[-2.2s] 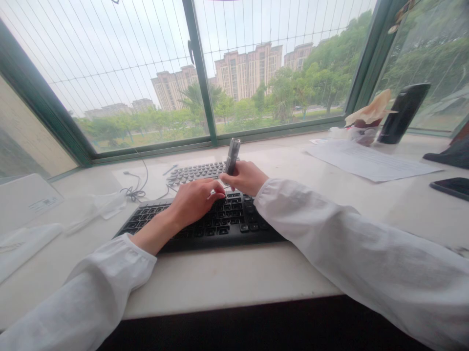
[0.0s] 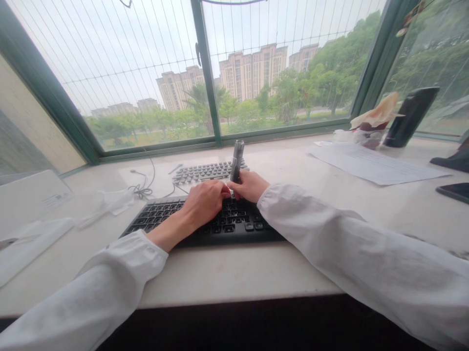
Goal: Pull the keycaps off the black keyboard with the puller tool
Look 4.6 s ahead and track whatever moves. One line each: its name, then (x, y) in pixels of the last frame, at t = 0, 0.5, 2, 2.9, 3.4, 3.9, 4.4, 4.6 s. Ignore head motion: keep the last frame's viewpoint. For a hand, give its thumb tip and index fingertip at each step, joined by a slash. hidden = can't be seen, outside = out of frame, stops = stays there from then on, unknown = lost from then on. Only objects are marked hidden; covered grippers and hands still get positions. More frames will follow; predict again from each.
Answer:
right hand: (227, 184)/(234, 192) (229, 184)/(233, 194) (227, 186)/(231, 188) (227, 183)/(231, 193) (225, 179)/(230, 188) (221, 178)/(224, 178) (231, 174)/(232, 186) (232, 181)/(232, 189)

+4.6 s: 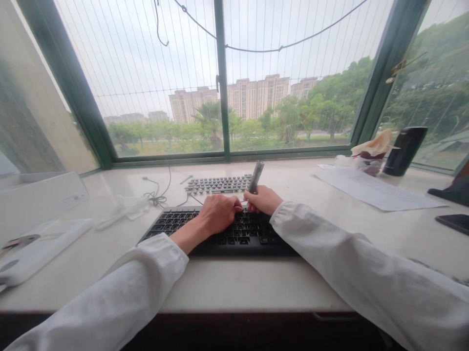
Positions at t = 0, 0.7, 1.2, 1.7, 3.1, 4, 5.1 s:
dark gray keycap puller tool: (254, 180) (258, 183) (248, 180) (233, 183) hidden (252, 184) (261, 173)
left hand: (240, 207)/(238, 207) (239, 207)/(240, 207) (238, 208)/(241, 207) (236, 208)/(237, 208) (239, 208)/(240, 209) (238, 208)/(240, 207) (235, 198)/(234, 195)
right hand: (245, 196)/(245, 204) (244, 199)/(245, 203) (238, 197)/(242, 203) (233, 196)/(235, 195) unknown

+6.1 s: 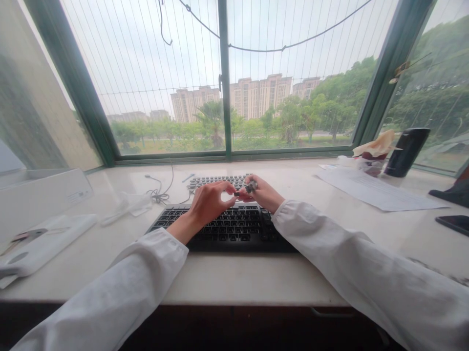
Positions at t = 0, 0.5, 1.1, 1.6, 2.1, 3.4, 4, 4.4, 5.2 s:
dark gray keycap puller tool: (251, 187) (273, 176) (269, 187) (268, 189) (265, 192) (266, 191) (264, 175) (267, 173) (265, 185)
small black keycap: (237, 195) (224, 192) (229, 170) (242, 173) (242, 173) (241, 173) hidden hidden hidden
left hand: (235, 197)/(233, 194) (223, 195)/(221, 192) (234, 170)/(229, 169) (243, 174)/(240, 172) (243, 175)/(241, 174) (243, 175)/(241, 173) (250, 171)/(244, 172) (240, 208)/(238, 205) (237, 207)/(238, 208)
right hand: (239, 190)/(247, 184) (276, 177)/(277, 175) (279, 187)/(276, 185) (278, 186)/(274, 187) (277, 187)/(272, 188) (277, 187)/(274, 188) (266, 176)/(270, 177) (262, 173)/(270, 178) (243, 191)/(250, 193)

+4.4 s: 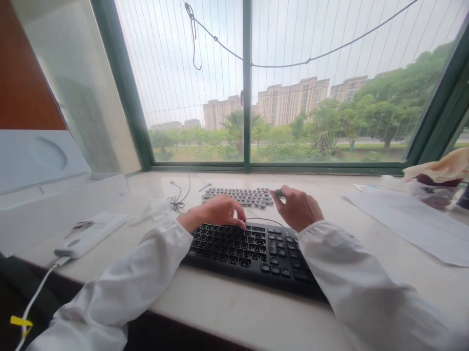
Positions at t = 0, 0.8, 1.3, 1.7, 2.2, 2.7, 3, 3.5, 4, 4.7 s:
dark gray keycap puller tool: (278, 193) (275, 206) (268, 203) (265, 204) stops
left hand: (245, 228)/(245, 224) (243, 226)/(244, 227) (242, 226)/(243, 226) (238, 222)/(239, 224) stops
right hand: (273, 193)/(282, 199) (251, 211)/(258, 212) (247, 215)/(254, 221) (246, 217)/(252, 221) (246, 216)/(251, 222) stops

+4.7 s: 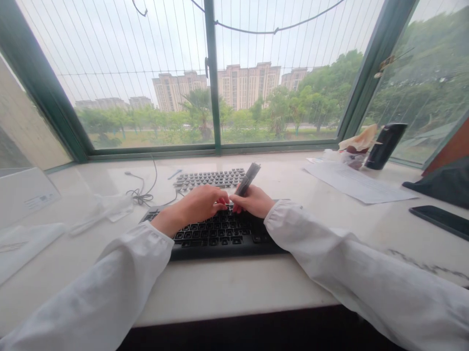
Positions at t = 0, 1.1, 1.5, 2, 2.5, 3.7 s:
dark gray keycap puller tool: (246, 181) (240, 181) (231, 179) (222, 181) (219, 187) (235, 188)
left hand: (223, 205)/(228, 208) (223, 204)/(227, 207) (223, 208)/(225, 207) (222, 209)/(222, 206) (221, 208)/(218, 209) (218, 199)/(218, 194)
right hand: (230, 198)/(233, 204) (226, 196)/(230, 205) (222, 196)/(225, 203) (216, 195)/(219, 196) (216, 197)/(215, 193) (225, 183)/(229, 185)

